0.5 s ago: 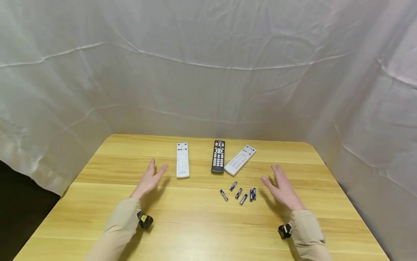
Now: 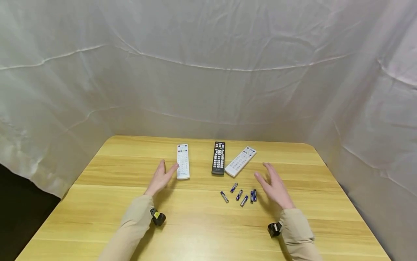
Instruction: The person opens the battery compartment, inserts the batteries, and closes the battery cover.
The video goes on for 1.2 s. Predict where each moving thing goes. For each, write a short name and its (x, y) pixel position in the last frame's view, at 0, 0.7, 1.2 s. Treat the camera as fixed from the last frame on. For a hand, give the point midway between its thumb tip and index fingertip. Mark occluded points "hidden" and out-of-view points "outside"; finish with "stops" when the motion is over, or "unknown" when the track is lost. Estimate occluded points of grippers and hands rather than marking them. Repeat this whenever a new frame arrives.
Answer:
left hand: (170, 162) (182, 155) (187, 155)

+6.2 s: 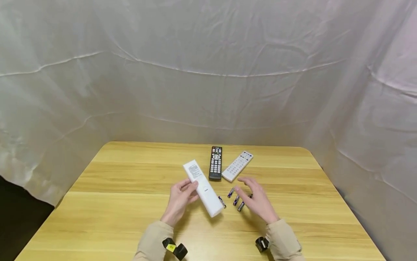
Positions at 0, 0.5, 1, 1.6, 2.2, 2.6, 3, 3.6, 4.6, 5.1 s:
white remote control: (203, 188) (207, 190) stops
left hand: (197, 182) (201, 184) (203, 185) (203, 186) (203, 186) (203, 186) (204, 187) (205, 187) (204, 186) (202, 185)
right hand: (238, 183) (227, 193) (217, 198) (214, 201) (213, 200) (212, 201) (212, 201) (212, 202) stops

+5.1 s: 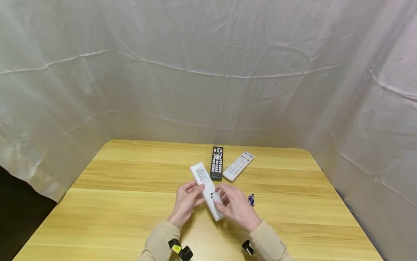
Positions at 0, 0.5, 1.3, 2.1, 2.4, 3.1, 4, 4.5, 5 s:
white battery cover: (218, 199) (227, 195) (255, 187) (263, 187) (264, 189) (263, 192) stops
right hand: (216, 199) (227, 196) (255, 186) (263, 185) (263, 185) (263, 189) (261, 188) (254, 194) (252, 196)

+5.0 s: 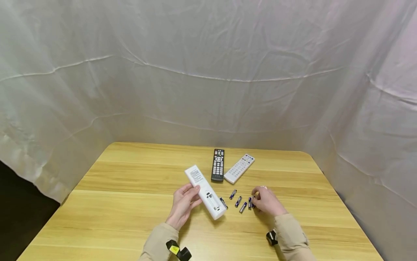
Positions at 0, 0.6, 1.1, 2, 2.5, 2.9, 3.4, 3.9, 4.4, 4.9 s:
blue and silver battery: (253, 202) (253, 202) (253, 202) (250, 181) (234, 182) (223, 192) (219, 195) stops
right hand: (253, 198) (253, 202) (253, 202) (249, 181) (237, 185) (227, 194) (222, 197) (221, 199) stops

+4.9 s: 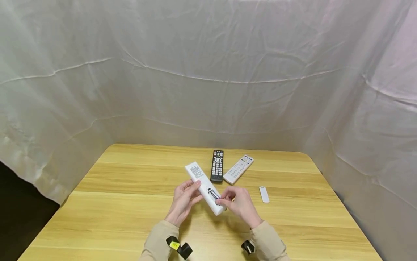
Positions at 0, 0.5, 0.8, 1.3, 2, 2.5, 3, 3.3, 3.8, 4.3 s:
blue and silver battery: (248, 205) (248, 205) (248, 205) (248, 205) (248, 205) (248, 205) (248, 203) (248, 204) (249, 203) (248, 193)
right hand: (220, 201) (221, 202) (221, 203) (220, 203) (239, 192) (250, 195) (248, 201) (248, 202) (249, 203) (249, 192)

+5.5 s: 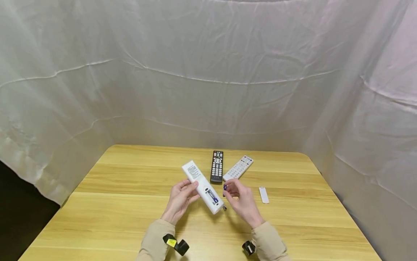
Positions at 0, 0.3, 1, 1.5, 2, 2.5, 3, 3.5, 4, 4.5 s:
blue and silver battery: (225, 190) (218, 192) (211, 195) (211, 196) (210, 197) (210, 198) (210, 198) hidden hidden hidden
right hand: (225, 190) (218, 192) (212, 196) (211, 198) stops

